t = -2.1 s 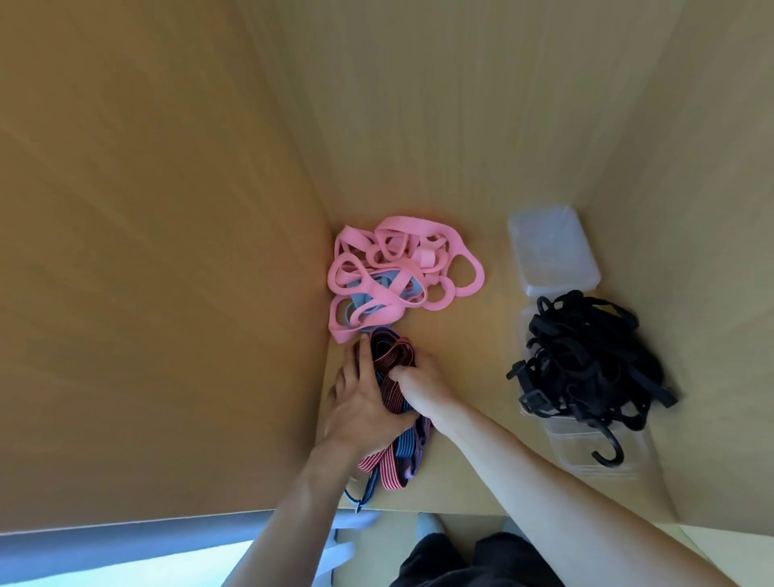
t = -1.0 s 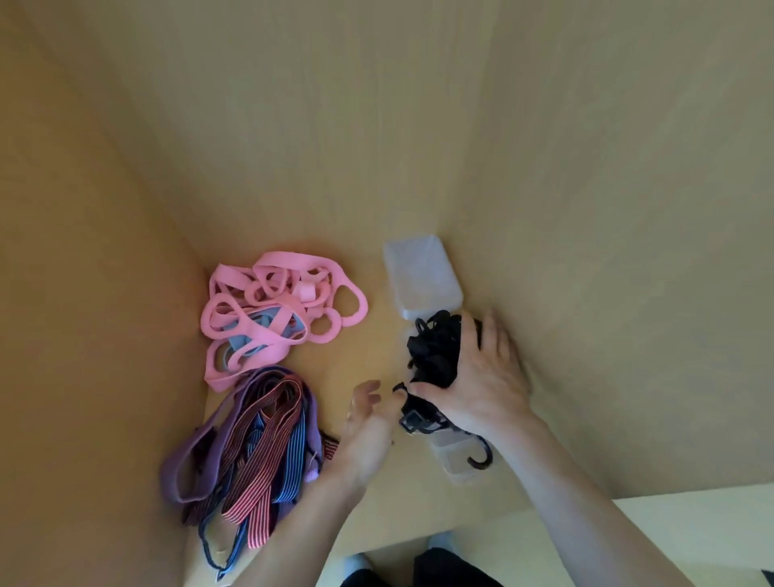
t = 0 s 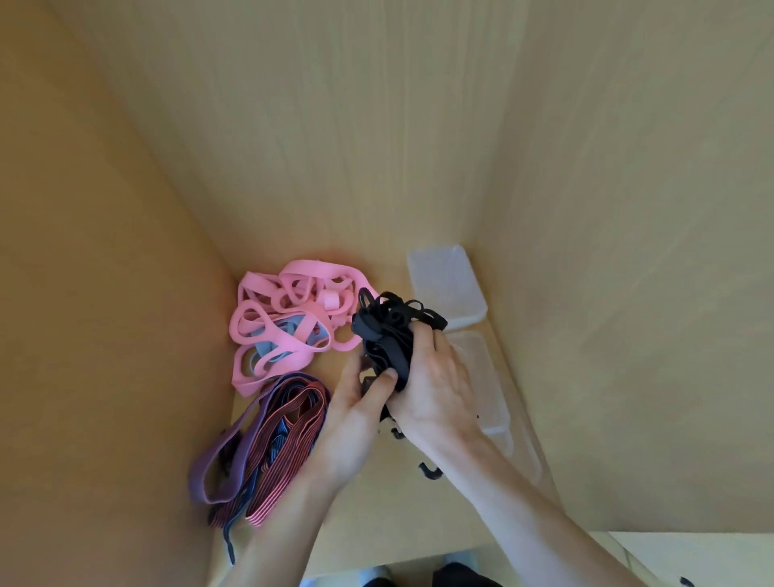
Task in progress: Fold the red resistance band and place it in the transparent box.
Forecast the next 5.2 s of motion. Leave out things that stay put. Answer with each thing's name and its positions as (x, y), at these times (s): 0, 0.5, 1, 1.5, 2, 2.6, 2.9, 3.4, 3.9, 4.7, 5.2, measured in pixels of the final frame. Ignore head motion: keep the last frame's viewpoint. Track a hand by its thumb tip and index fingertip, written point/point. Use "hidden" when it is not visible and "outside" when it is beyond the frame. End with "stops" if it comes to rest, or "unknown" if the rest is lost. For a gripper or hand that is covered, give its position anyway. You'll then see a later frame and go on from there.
bundle of black straps with hooks: (389, 335) (381, 348) (415, 351) (445, 299) (436, 221) (409, 120) (383, 61) (367, 104) (338, 146) (353, 189) (359, 289)
pink looped resistance band: (294, 315) (294, 315) (294, 315) (294, 315) (294, 315) (294, 315) (294, 315) (294, 315) (288, 314) (279, 307) (275, 297)
transparent plastic lid: hidden hidden hidden hidden (382, 379) (389, 380) (405, 385) (468, 384) (475, 382) stops
left hand: (393, 376)/(392, 340) (358, 356)/(364, 331) (349, 360)/(357, 359) (364, 377)/(366, 332) (394, 397)/(370, 350) (354, 416)/(366, 411) (391, 423)/(395, 402) (452, 428)/(442, 435) (353, 355)/(366, 318) (325, 311)/(318, 290) (310, 309)/(294, 270)
right hand: (385, 372)/(404, 328) (373, 368)/(400, 336) (407, 366)/(430, 334) (434, 333)/(470, 280) (428, 259)/(468, 198) (406, 155)/(446, 79) (384, 108)/(426, 13) (374, 141)/(404, 62) (340, 176)/(372, 122) (349, 220)/(380, 187) (342, 321)/(383, 283)

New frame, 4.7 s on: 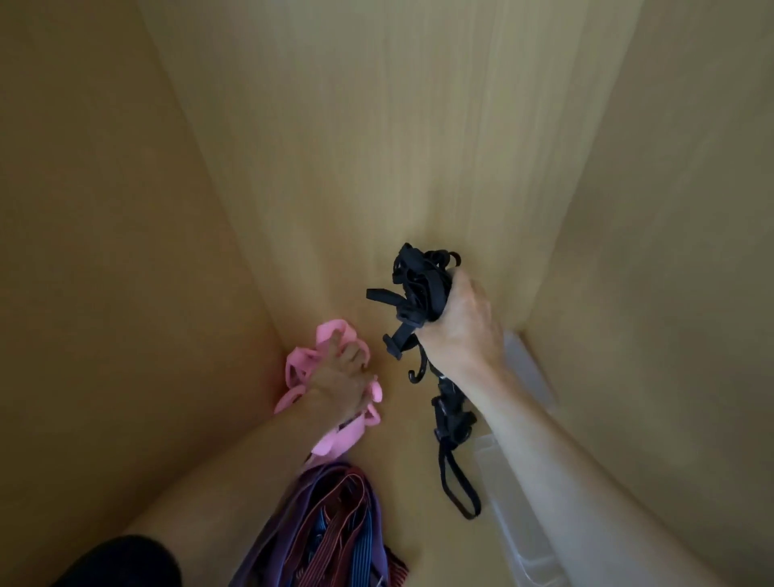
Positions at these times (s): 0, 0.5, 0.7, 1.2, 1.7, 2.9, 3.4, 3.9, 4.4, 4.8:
bundle of black straps with hooks: (423, 290) (408, 374) (409, 383) (436, 431) stops
pink looped resistance band: (324, 385) (323, 375) (323, 379) (331, 402) stops
transparent plastic box: (527, 369) (527, 369) (527, 369) (527, 369) (527, 369) (510, 370) (439, 502) outside outside outside
red striped resistance band: (339, 526) (339, 526) (339, 526) (339, 526) (330, 536) (336, 526) (313, 514) (313, 514) (315, 557) (296, 553)
bunch of purple, blue and red bands: (324, 533) (324, 533) (324, 533) (324, 533) (318, 570) (335, 579) outside stops
left hand: (370, 394)/(364, 370) (358, 392)/(344, 350) (370, 405)/(367, 351) (349, 489)/(338, 432) outside/(336, 523) (354, 584)/(316, 515) (341, 568)/(352, 528) outside/(392, 563) outside (277, 575)/(302, 536)
right hand: (412, 315)/(443, 285) (386, 404)/(428, 366) (393, 407)/(432, 355) (430, 492)/(427, 445) outside/(318, 569) (532, 424)/(511, 418) outside outside outside (372, 576)/(360, 586)

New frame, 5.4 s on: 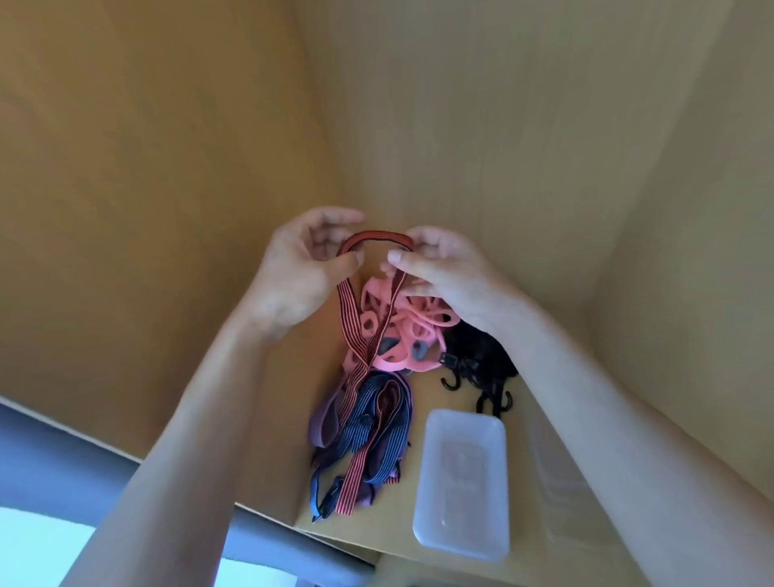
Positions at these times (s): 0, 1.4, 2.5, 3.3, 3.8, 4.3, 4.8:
red striped resistance band: (369, 240) outside (526, 19) (522, 41) outside (504, 68) (431, 111)
left hand: (359, 260)/(363, 221) outside outside outside outside outside outside
right hand: (388, 259)/(389, 255) outside outside outside outside (446, 90)/(454, 107) (491, 221)/(499, 241)

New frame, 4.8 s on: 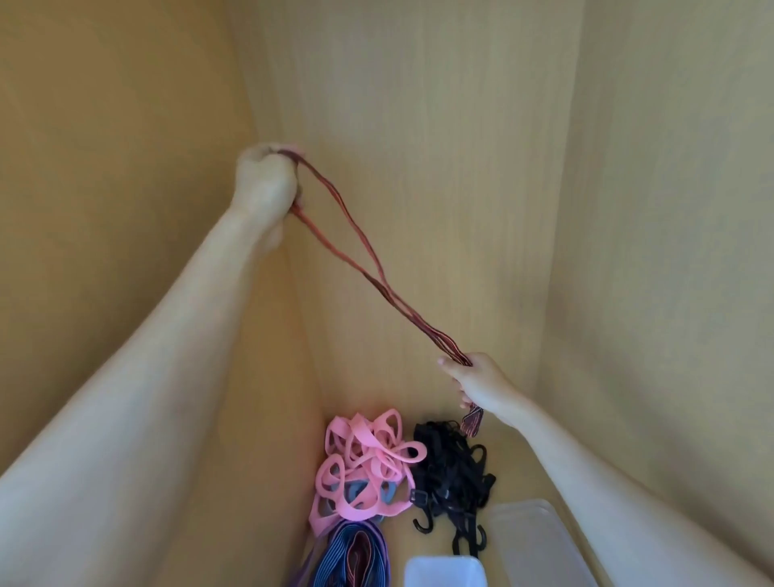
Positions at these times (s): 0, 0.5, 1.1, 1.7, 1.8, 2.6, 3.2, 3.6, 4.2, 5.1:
red striped resistance band: (381, 284) (417, 355) (399, 395) (414, 396) (416, 399) (424, 407) (424, 409) (426, 432) (435, 427) (432, 414)
left hand: (281, 169)/(303, 155) (342, 378)/(351, 358) (394, 330)/(395, 327) (420, 354)/(409, 315) (432, 350)/(420, 314) (429, 344)/(439, 338) (430, 357)/(442, 367) (427, 360)/(444, 366) (436, 374)/(452, 355) (432, 385)/(446, 398)
right hand: (437, 361)/(446, 377) (442, 329)/(449, 327) (418, 346)/(420, 321) (417, 330)/(414, 322) (413, 324)/(415, 320) (431, 316)/(426, 308) (432, 313)/(432, 303) unknown

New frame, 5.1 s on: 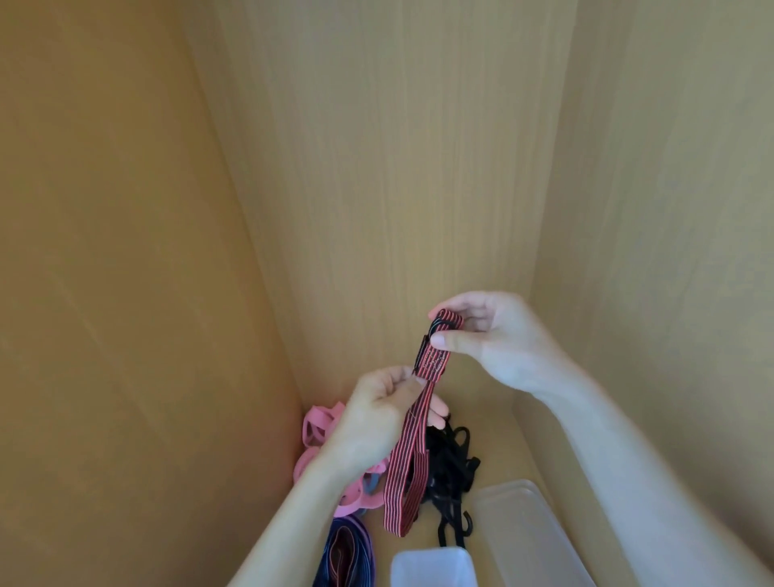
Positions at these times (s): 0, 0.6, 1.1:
red striped resistance band: (418, 411) (430, 434) (420, 436)
right hand: (431, 342)/(429, 319) (426, 356)/(424, 330) (428, 384)/(417, 362)

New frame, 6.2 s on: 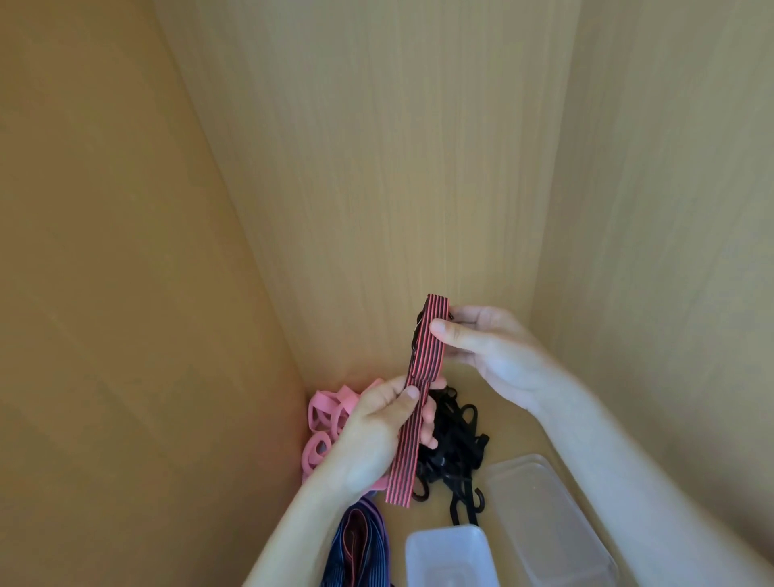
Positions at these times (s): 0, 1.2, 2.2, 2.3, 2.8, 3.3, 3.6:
red striped resistance band: (417, 393) (386, 389) (426, 466) (427, 505) outside outside outside
left hand: (413, 384)/(437, 385) (411, 415)/(390, 346) (418, 516)/(411, 476) (417, 561)/(412, 512) outside/(421, 586) outside/(417, 581) outside/(423, 580)
right hand: (430, 328)/(420, 325) (412, 371)/(395, 354) (418, 464)/(431, 436) (420, 500)/(429, 473) outside/(430, 570) outside/(415, 585) outside/(415, 586)

